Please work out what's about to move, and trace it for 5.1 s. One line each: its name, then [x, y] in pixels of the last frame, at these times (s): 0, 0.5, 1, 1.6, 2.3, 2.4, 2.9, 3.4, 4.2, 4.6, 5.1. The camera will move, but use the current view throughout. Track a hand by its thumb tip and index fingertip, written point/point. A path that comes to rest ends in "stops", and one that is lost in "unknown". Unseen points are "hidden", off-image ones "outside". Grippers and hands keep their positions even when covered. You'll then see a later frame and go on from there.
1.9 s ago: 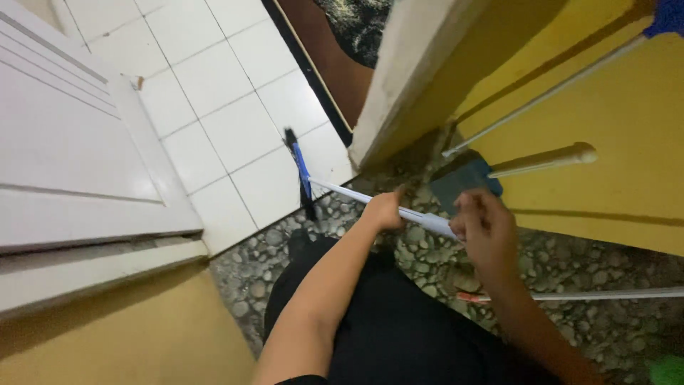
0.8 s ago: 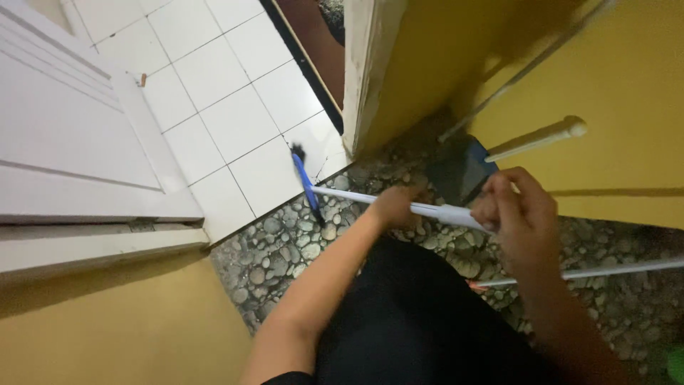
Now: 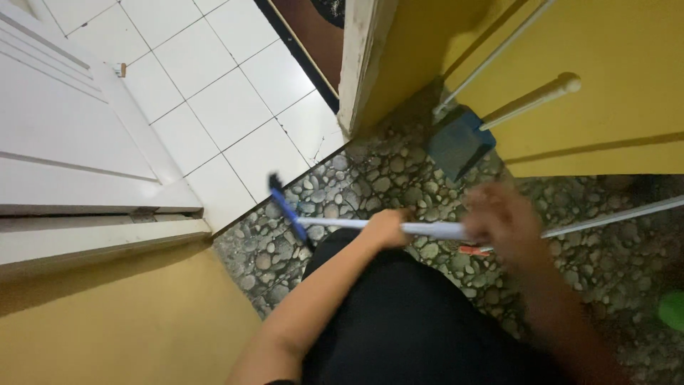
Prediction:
blue broom with white handle: [353, 224] [355, 223] [320, 246] [299, 278] [304, 280] [320, 265] [332, 271] [435, 224] [465, 232] [383, 313] [409, 303]
left hand: [413, 235]/[413, 222] [408, 242]/[416, 222] [374, 250]/[381, 237] [344, 270]/[352, 252] [356, 269]/[359, 253] [366, 258]/[372, 245] [375, 260]/[379, 246] [471, 235]/[474, 211] [497, 237]/[497, 218] [417, 296]/[409, 274] [461, 285]/[454, 266]
right hand: [476, 206]/[471, 203] [441, 227]/[437, 234] [386, 242]/[381, 246] [352, 261]/[350, 263] [366, 261]/[364, 262] [381, 261]/[378, 260] [396, 261]/[394, 263] [546, 258]/[541, 250] [606, 254]/[603, 250] [476, 298]/[473, 290] [541, 285]/[536, 288]

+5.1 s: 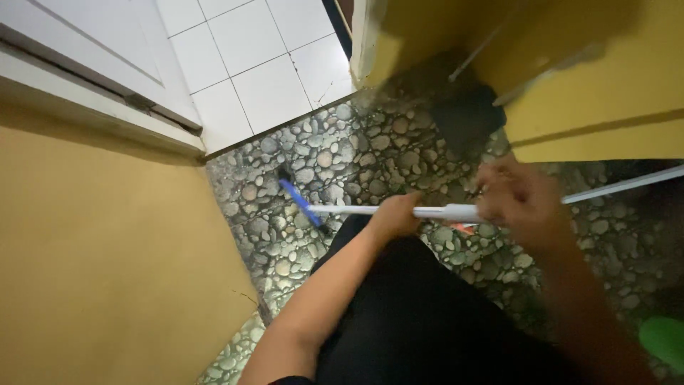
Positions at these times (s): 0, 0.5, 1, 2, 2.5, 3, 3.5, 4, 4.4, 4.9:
blue broom with white handle: [361, 210] [346, 208] [290, 256] [357, 197] [366, 217] [385, 220] [432, 220] [428, 207] [371, 237] [388, 196]
left hand: [422, 218]/[421, 199] [398, 217]/[406, 198] [337, 253]/[345, 237] [411, 204]/[410, 184] [403, 220]/[402, 203] [417, 216]/[415, 200] [472, 222]/[473, 199] [465, 218]/[462, 190] [404, 232]/[404, 216] [425, 210]/[432, 188]
right hand: [482, 178]/[478, 186] [414, 202]/[412, 209] [348, 234]/[345, 237] [457, 181]/[450, 189] [457, 197]/[450, 195] [485, 200]/[480, 206] [567, 181]/[554, 191] [540, 214]/[528, 217] [467, 214]/[464, 223] [495, 208]/[487, 216]

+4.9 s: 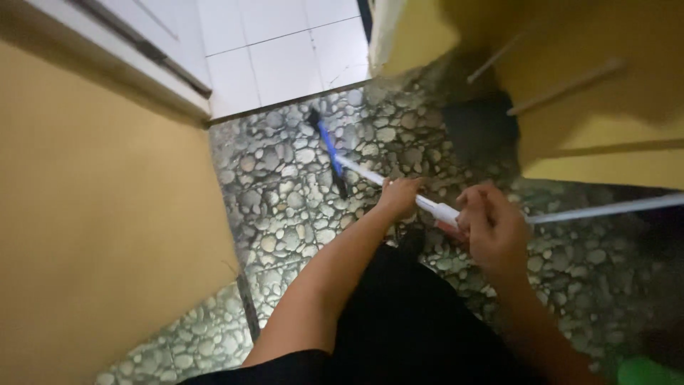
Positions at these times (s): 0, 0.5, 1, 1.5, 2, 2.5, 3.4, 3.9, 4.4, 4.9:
blue broom with white handle: [374, 178] [387, 210] [350, 204] [291, 236] [374, 225] [435, 243] [391, 271] [355, 268] [321, 271] [380, 226]
left hand: [413, 203]/[424, 181] [442, 246]/[448, 237] [399, 221]/[407, 205] [334, 246]/[342, 239] [413, 241]/[414, 230] [465, 264]/[481, 248] [430, 280]/[441, 258] [389, 274]/[395, 260] [354, 271]/[357, 256] [429, 234]/[423, 223]
right hand: [470, 194]/[462, 203] [542, 267]/[542, 260] [434, 211]/[427, 222] [360, 235]/[357, 239] [504, 235]/[493, 245] [564, 265]/[554, 272] [527, 314]/[511, 320] [443, 312]/[436, 304] [409, 297]/[402, 304] [503, 253]/[489, 264]

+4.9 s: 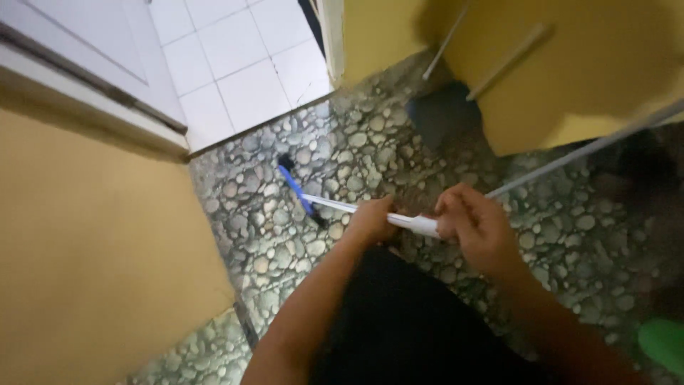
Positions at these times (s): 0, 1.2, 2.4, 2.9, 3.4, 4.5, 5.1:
blue broom with white handle: [346, 207] [373, 119] [296, 170] [316, 140] [312, 136] [309, 143] [325, 143]
left hand: [402, 214]/[395, 204] [405, 155]/[410, 132] [348, 190]/[345, 185] [380, 167]/[380, 153] [370, 175]/[372, 158] [371, 178]/[376, 156] [383, 183]/[390, 159]
right hand: [449, 198]/[441, 212] [451, 119]/[447, 127] [362, 137]/[360, 148] [414, 114]/[409, 123] [359, 131]/[358, 136] [379, 128]/[378, 135] [371, 133]/[370, 145]

